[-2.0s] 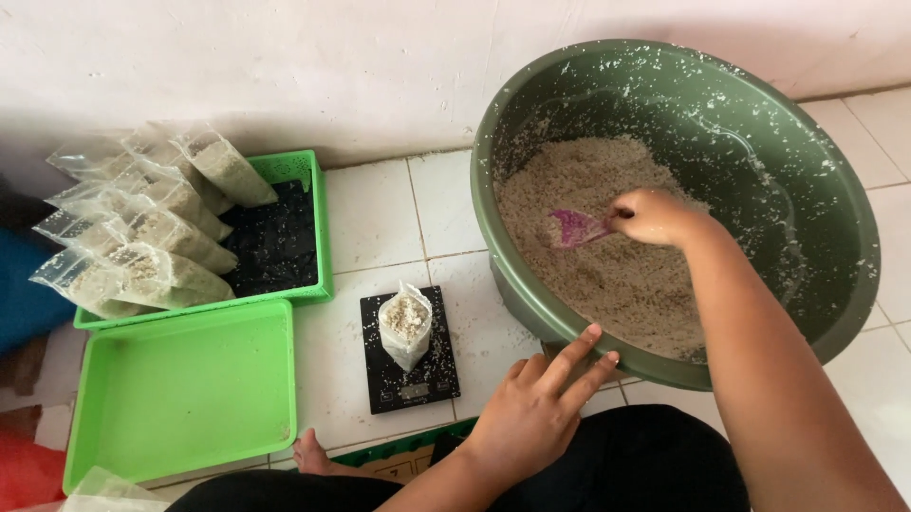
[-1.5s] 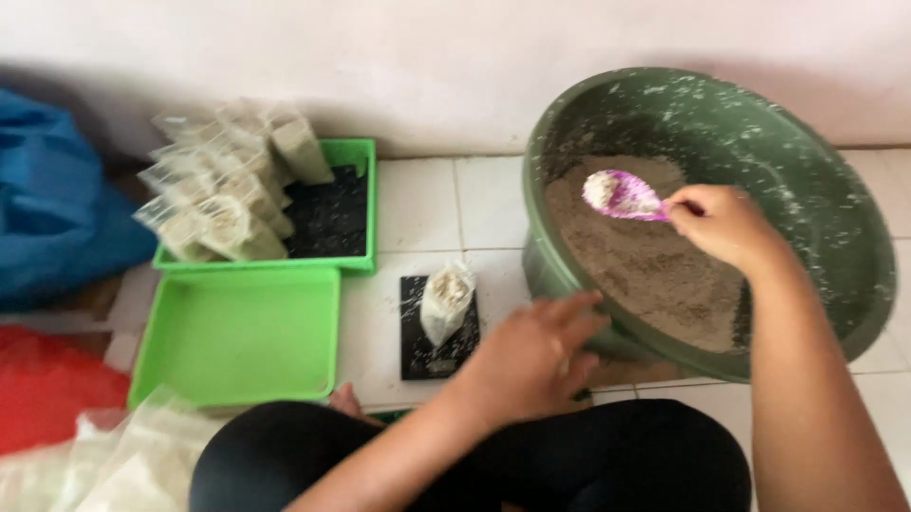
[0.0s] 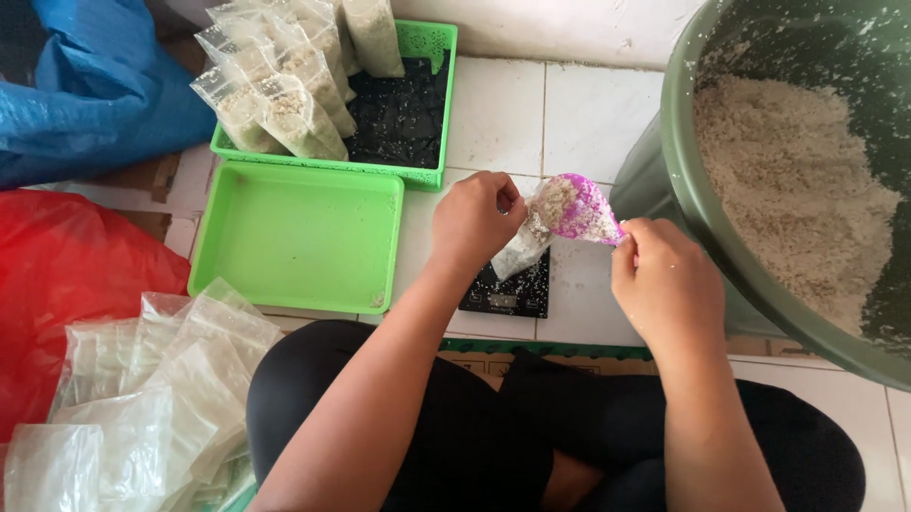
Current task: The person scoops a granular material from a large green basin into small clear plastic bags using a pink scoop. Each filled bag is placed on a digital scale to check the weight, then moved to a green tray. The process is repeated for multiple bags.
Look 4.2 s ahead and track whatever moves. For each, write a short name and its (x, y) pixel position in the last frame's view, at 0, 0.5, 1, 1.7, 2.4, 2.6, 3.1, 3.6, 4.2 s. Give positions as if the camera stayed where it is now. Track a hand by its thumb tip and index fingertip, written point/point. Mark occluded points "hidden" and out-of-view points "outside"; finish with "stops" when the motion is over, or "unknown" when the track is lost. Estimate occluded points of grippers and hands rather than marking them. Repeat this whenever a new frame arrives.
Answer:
pink plastic scoop: (587, 213) (579, 216) (598, 199) (693, 172) (728, 187) (747, 183) (796, 146) (655, 201) (571, 208)
left hand: (521, 204)/(513, 208) (521, 203)/(513, 208) (531, 199)/(515, 201) (528, 170)/(522, 185) (705, 255)/(752, 230) (702, 259)/(748, 233) (705, 272)/(740, 237) (529, 192)/(514, 187) (518, 196)/(511, 204)
right hand: (628, 240)/(626, 240) (616, 254)/(613, 238) (639, 237)/(640, 227) (750, 223)/(745, 211) (782, 200)/(774, 204) (787, 189)/(778, 200) (847, 158)/(828, 164) (722, 217)/(700, 229) (606, 242)/(611, 249)

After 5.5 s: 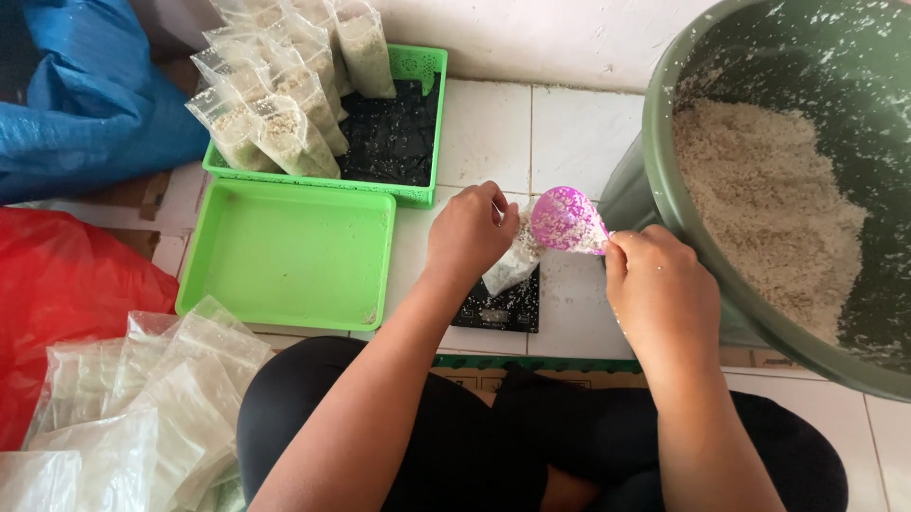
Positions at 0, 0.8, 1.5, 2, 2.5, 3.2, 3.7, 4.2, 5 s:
pink plastic scoop: (575, 226) (581, 221) (578, 211) (780, 229) (839, 244) (719, 220) stops
small clear bag of granules: (514, 255) (514, 249) (521, 253) (521, 253) (521, 253) (521, 253) (516, 247) (519, 253) (537, 246)
left hand: (511, 211)/(500, 216) (494, 207)/(491, 208) (509, 200)/(507, 163) (557, 243)/(601, 240) (738, 228)/(756, 224) (749, 223)/(754, 206) (489, 213)/(525, 191) (522, 214)/(527, 214) (524, 216)/(531, 221)
right hand: (611, 253)/(615, 253) (617, 246)/(622, 245) (622, 236)/(625, 233) (868, 278)/(845, 263) outside (899, 164)/(904, 149) (536, 279)/(545, 252) (549, 264)/(547, 265) (572, 248)/(570, 253)

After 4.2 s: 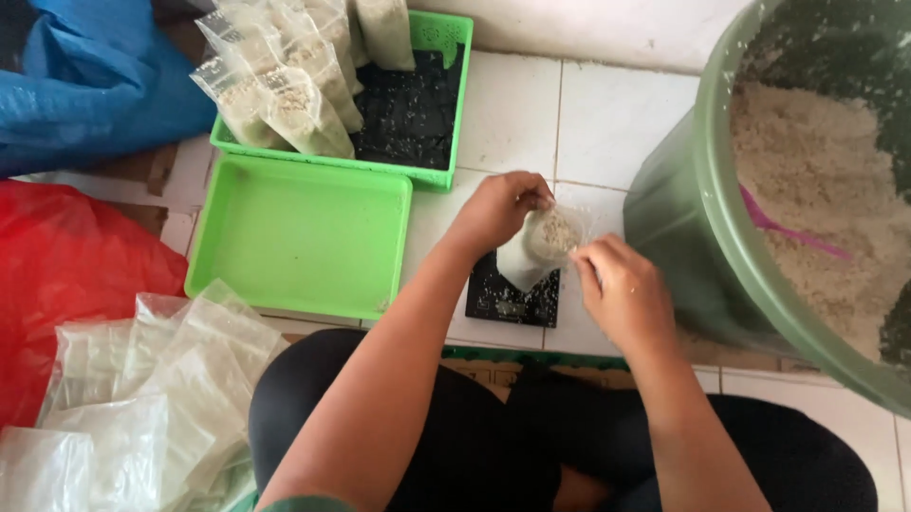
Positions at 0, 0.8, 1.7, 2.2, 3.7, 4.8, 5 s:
small clear bag of granules: (541, 245) (561, 240) (556, 244) (559, 242) (552, 136) (545, 200) (541, 241)
left hand: (546, 203)/(552, 203) (549, 207)/(558, 214) (545, 208)/(548, 207) (553, 212)/(556, 212) (516, 120)/(526, 123) (518, 166)/(528, 167) (519, 215)/(523, 218)
right hand: (574, 262)/(573, 263) (601, 245)/(599, 252) (612, 238)/(608, 243) (611, 238)/(607, 243) (598, 125)/(594, 134) (608, 178)/(610, 183) (606, 238)/(602, 246)

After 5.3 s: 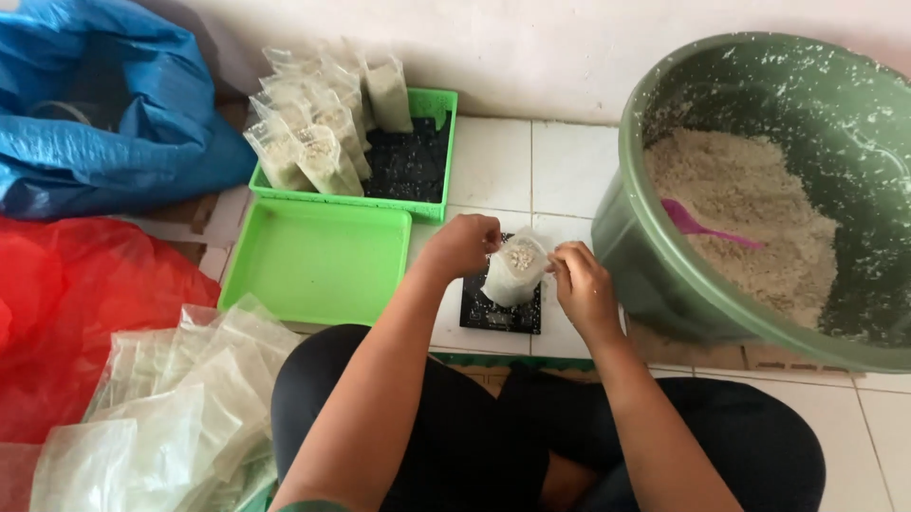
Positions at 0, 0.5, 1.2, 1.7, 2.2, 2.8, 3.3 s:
small clear bag of granules: (515, 269) (514, 272) (512, 260) (512, 264) (524, 242) (516, 193) (407, 101)
left hand: (486, 250)/(493, 248) (486, 283)/(488, 262) (485, 275)/(487, 248) (484, 286)/(484, 247) (534, 281)/(499, 235) (542, 218)/(495, 183) (425, 121)/(393, 106)
right hand: (553, 258)/(550, 263) (552, 275)/(555, 261) (547, 260)/(550, 251) (548, 265)/(549, 257) (556, 245)/(556, 246) (660, 209)/(664, 206) (689, 212)/(717, 219)

